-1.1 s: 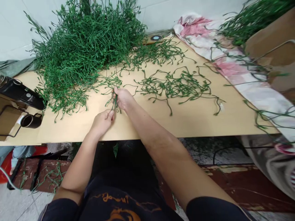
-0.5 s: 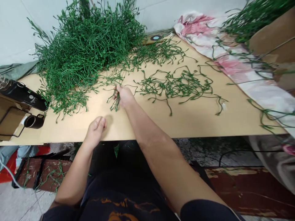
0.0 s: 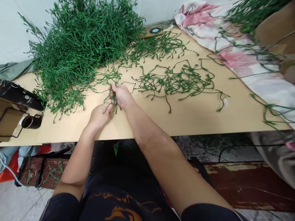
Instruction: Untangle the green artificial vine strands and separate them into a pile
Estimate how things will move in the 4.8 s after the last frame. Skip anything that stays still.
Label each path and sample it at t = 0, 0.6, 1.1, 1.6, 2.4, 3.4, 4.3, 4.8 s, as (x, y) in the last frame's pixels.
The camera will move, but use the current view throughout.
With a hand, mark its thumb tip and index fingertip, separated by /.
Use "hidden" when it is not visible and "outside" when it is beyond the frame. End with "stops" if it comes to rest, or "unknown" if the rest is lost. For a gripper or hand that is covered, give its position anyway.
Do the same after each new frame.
green artificial vine strand: (112, 99) (103, 99) (99, 99) (105, 105) (140, 134) (114, 96) (140, 93) (144, 98)
green artificial vine strand: (115, 99) (116, 99) (111, 98) (111, 108) (124, 92) (137, 94) (150, 77) (226, 38)
small tangle of green vine strands: (110, 77) (109, 80) (100, 88) (104, 90) (109, 86) stops
left hand: (111, 106)/(110, 113) (96, 108)/(93, 119) (95, 110)/(95, 117) (102, 116)/(101, 122) (123, 134)/(118, 146) (115, 103)/(116, 105) (133, 106)/(131, 114) (142, 110)/(137, 119)
right hand: (112, 85)/(110, 89) (114, 85)/(114, 87) (109, 84)/(109, 92) (103, 95)/(104, 102) (128, 73)/(128, 75) (140, 85)/(143, 94) (142, 79)/(146, 88) (214, 33)/(207, 44)

